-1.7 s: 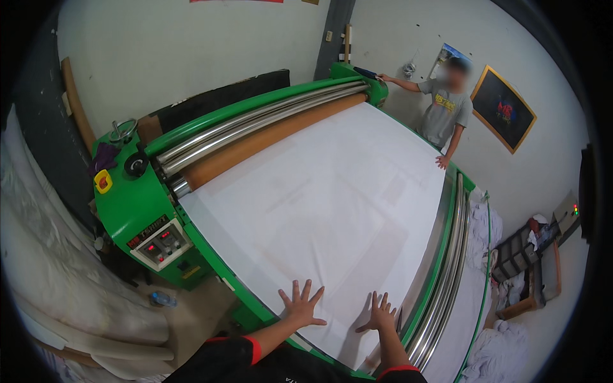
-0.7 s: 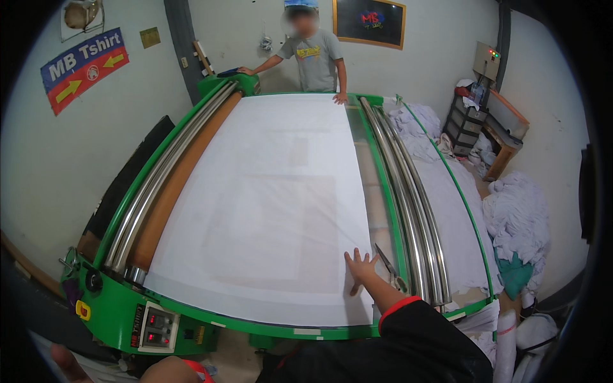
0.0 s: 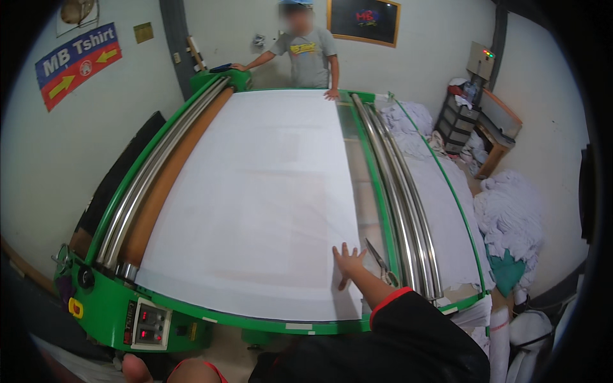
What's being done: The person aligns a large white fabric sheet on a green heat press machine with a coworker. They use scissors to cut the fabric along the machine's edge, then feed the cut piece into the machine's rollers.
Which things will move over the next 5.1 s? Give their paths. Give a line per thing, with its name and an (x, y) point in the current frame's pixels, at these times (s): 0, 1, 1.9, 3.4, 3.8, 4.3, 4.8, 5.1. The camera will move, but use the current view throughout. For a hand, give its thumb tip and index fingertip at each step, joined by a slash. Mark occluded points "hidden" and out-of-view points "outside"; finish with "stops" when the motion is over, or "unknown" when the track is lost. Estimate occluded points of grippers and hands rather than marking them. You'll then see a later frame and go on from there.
large white fabric sheet: (259, 191) (274, 196) (257, 204) (246, 202) (232, 197) (237, 194) (232, 187) (233, 194)
left hand: (112, 335)/(67, 300) (218, 253)/(192, 219) (199, 337)/(171, 304) (248, 330)/(254, 328) (281, 264)/(252, 242) (287, 249)/(265, 229) (288, 255)/(260, 239) (263, 240)/(229, 226)
right hand: (342, 292)/(335, 247) (332, 292)/(329, 247) (334, 289)/(329, 252) (335, 291)/(332, 248) (339, 290)/(342, 256) (337, 242)/(336, 227) (287, 165)/(295, 155) (294, 167)/(302, 157)

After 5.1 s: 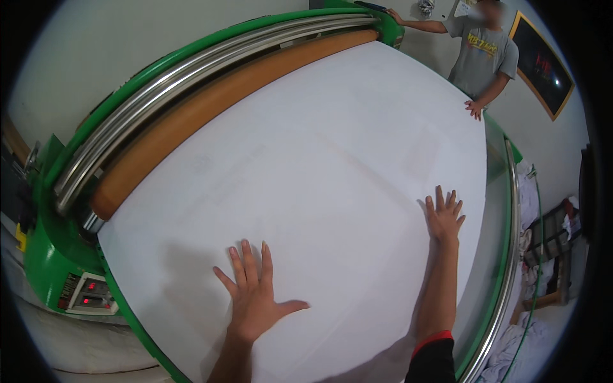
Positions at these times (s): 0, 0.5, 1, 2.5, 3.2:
large white fabric sheet: (311, 187) (322, 181) (304, 182) (261, 219) (290, 189)
left hand: (313, 311)/(271, 252) (307, 306)/(275, 256) (308, 303)/(278, 253) (306, 303)/(280, 253) (253, 304)/(232, 251)

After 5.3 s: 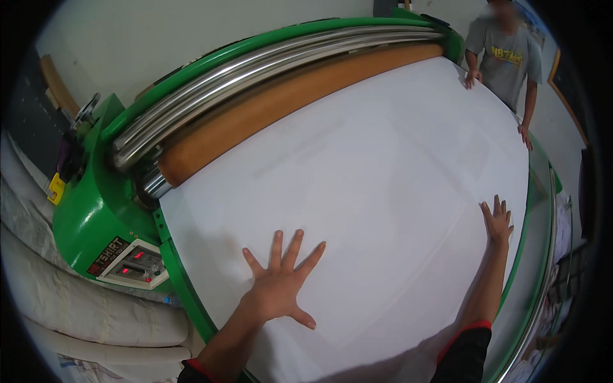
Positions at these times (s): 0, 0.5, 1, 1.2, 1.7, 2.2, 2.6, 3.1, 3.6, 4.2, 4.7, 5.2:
large white fabric sheet: (369, 196) (370, 194) (370, 192) (371, 186) (371, 183) (375, 182) (376, 184) (383, 179) (382, 179) (374, 181) stops

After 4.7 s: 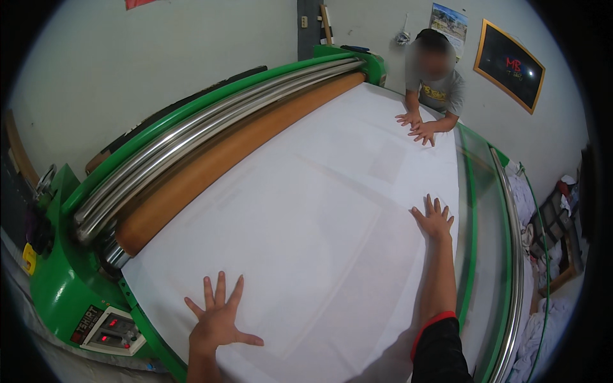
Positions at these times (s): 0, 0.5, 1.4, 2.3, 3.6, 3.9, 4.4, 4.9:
large white fabric sheet: (311, 220) (306, 220) (311, 220) (320, 218) (307, 227) (306, 224) (304, 225) (292, 232)
left hand: (265, 348)/(235, 281) (263, 350)/(236, 281) (257, 352)/(228, 280) (207, 267)/(185, 243) (208, 269)/(171, 246) unknown
right hand: (411, 212)/(430, 196) (394, 209)/(408, 195) (402, 214)/(419, 199) (398, 212)/(416, 197) unknown

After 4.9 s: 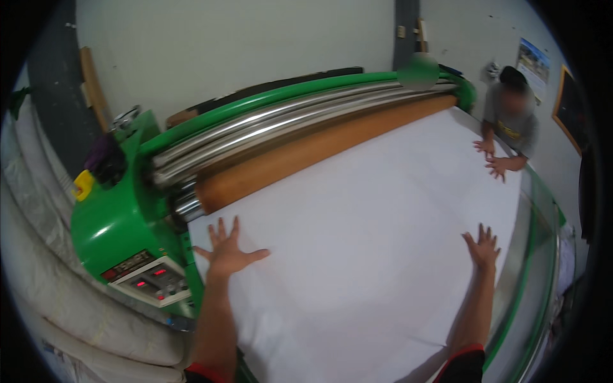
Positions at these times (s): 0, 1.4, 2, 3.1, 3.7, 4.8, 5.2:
large white fabric sheet: (369, 235) (383, 227) (386, 226) (366, 251) (377, 230) (373, 228) (372, 227)

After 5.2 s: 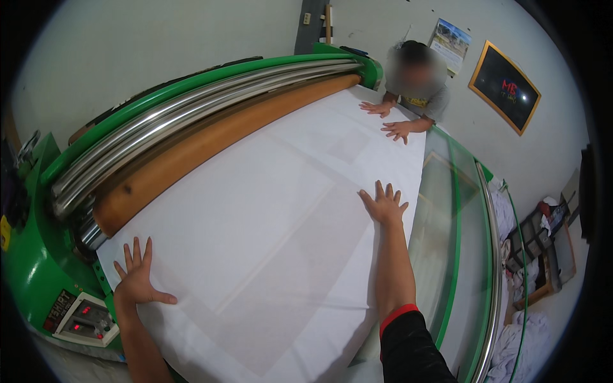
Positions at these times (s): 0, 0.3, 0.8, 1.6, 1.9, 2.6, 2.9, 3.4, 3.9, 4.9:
left hand: (173, 311)/(144, 239) (169, 293)/(142, 236) (180, 314)/(149, 232) (196, 318)/(159, 242) (196, 319)/(161, 243) unknown

